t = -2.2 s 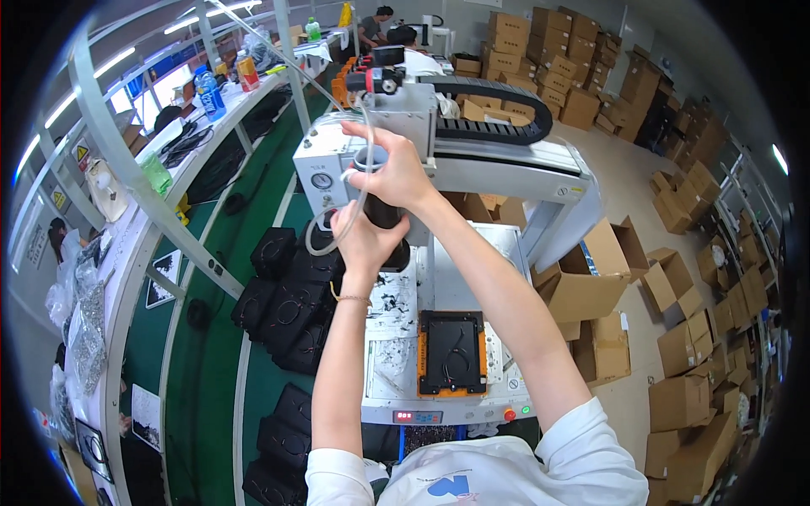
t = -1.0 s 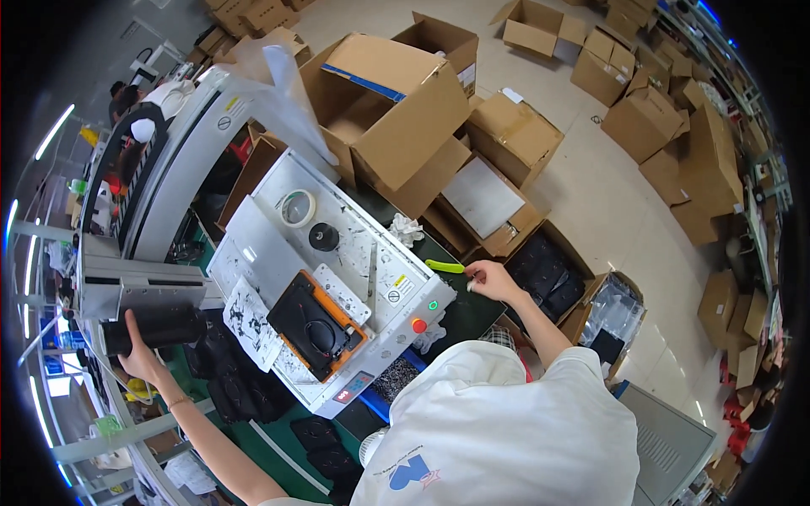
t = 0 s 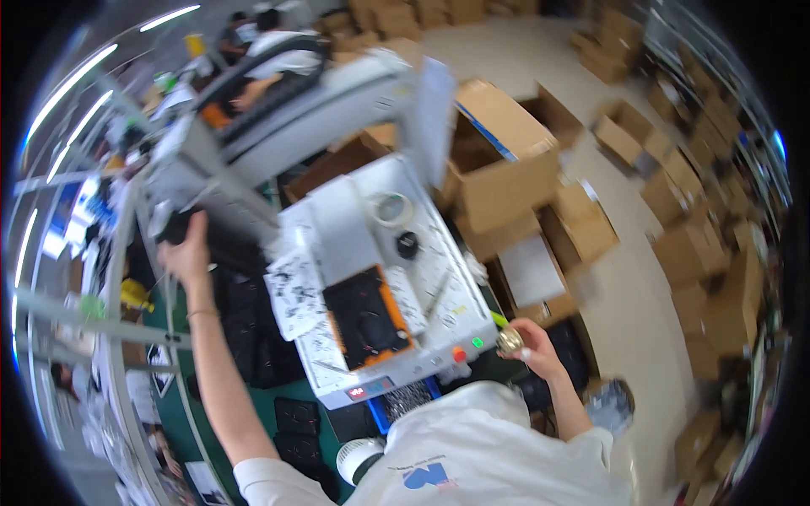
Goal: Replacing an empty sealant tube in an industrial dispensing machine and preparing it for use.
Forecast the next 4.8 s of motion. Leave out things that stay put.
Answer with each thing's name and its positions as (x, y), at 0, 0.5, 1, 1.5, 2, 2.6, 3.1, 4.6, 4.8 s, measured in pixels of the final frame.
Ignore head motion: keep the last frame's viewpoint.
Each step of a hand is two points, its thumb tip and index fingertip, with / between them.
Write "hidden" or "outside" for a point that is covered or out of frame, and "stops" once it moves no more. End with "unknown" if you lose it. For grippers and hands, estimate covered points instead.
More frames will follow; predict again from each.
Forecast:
brass piston plug: (509, 340) (279, 239) (166, 210) (178, 212) (176, 210) (176, 210) hidden hidden hidden
black screw cap with metal fitting: (406, 244) (406, 244) (406, 244) (406, 244) (413, 245) (155, 213) (149, 223) stops
clear air hose: hidden (145, 319) (80, 360) (116, 339) (152, 306) (78, 342) (81, 356) (78, 348) (78, 349)
left hand: (200, 210)/(186, 213) (215, 222)/(174, 225) (109, 260)/(120, 235) (172, 217)/(160, 209) (176, 221)/(174, 219) (118, 275)/(116, 239) (116, 279)/(115, 245) (110, 275)/(108, 243) (109, 276)/(106, 244)
right hand: (513, 355)/(509, 329) (271, 226)/(271, 217) (160, 207)/(159, 192) (236, 188)/(221, 174) (415, 257)/(416, 228) (175, 211)/(174, 173) (166, 220)/(160, 192) (165, 217)/(162, 185) (167, 214)/(159, 194)

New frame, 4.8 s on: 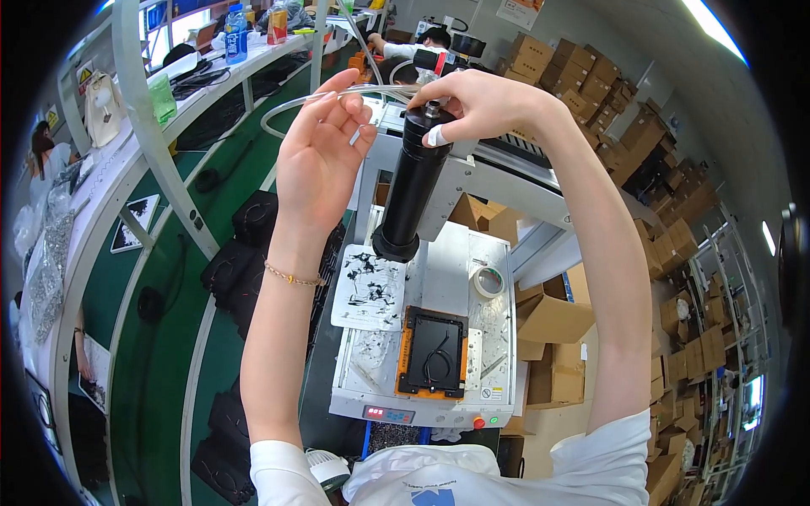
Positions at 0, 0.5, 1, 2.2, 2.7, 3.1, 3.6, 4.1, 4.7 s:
clear air hose: (281, 108) (283, 111) (280, 109) (297, 131) (296, 128) (289, 124) (295, 119) (294, 113) (293, 108)
left hand: (321, 101)/(353, 72) (324, 103)/(353, 77) (324, 101)/(354, 75) (377, 88)/(404, 86) (374, 90)/(399, 88) (363, 74)/(389, 74) (345, 75)/(381, 71) stops
right hand: (436, 138)/(419, 107) (432, 142)/(427, 104) (411, 131)/(457, 118) (427, 136)/(449, 108) (426, 137)/(465, 120) (425, 133)/(445, 107) (418, 139)/(452, 119) (411, 128)/(452, 118) (398, 125)/(417, 102)

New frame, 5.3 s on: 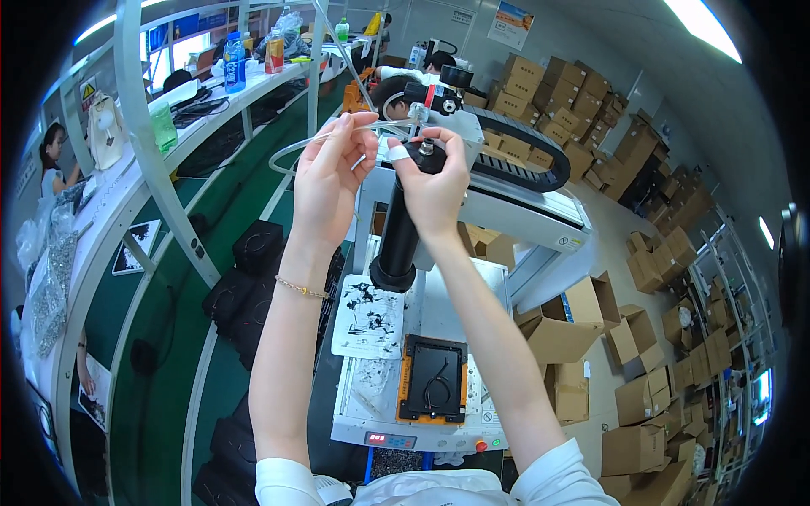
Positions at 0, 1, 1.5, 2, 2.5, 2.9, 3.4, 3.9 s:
left hand: (339, 117)/(372, 114) (347, 127)/(378, 123) (347, 127)/(379, 122) (349, 128)/(383, 123) (353, 128)/(387, 123) (353, 128)/(389, 123) (344, 109)/(379, 102) (340, 107)/(378, 101)
right hand: (392, 146)/(427, 130) (402, 158)/(409, 141) (400, 155)/(411, 137) (393, 159)/(410, 140) (410, 165)/(424, 134) (423, 171)/(427, 131) (403, 162)/(450, 144) (406, 165)/(451, 147)

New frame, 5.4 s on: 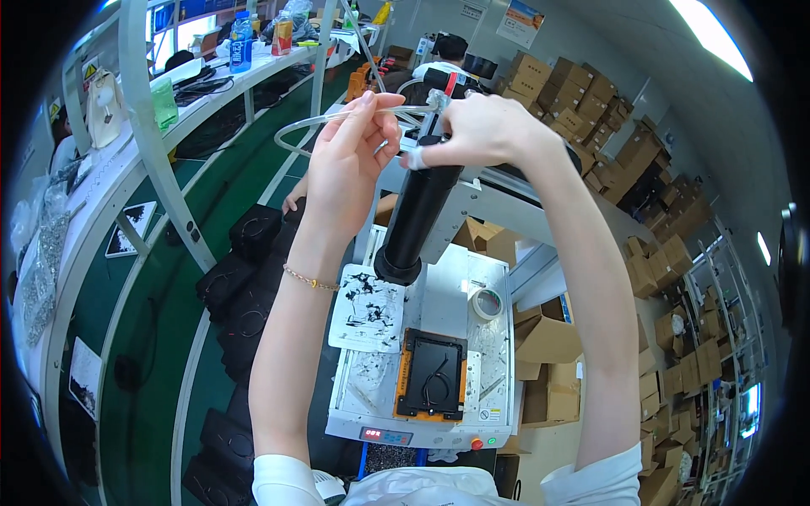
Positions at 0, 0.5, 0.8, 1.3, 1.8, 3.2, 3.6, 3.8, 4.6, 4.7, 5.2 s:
clear air hose: (294, 125) (294, 128) (294, 130) (293, 132) (294, 135) (352, 208) (327, 178) (307, 163) (339, 75) (384, 83) (461, 93)
left hand: (365, 96)/(401, 100) (365, 100)/(401, 104) (362, 99)/(401, 103) (368, 103)/(399, 105) (359, 105)/(395, 107) (327, 194)/(331, 187) (332, 207)/(324, 179) (338, 214)/(324, 180) (375, 184)/(345, 160) (381, 168)/(351, 144) (414, 103)/(418, 80)
right hand: (424, 166)/(461, 144) (420, 161)/(458, 134) (423, 168)/(455, 136) (418, 168)/(436, 141) (410, 147)/(421, 120) (402, 161)/(415, 128) (404, 158)/(417, 130) (402, 155)/(421, 133) (403, 164)/(424, 133) (402, 163)/(425, 132) (424, 181)/(446, 128)

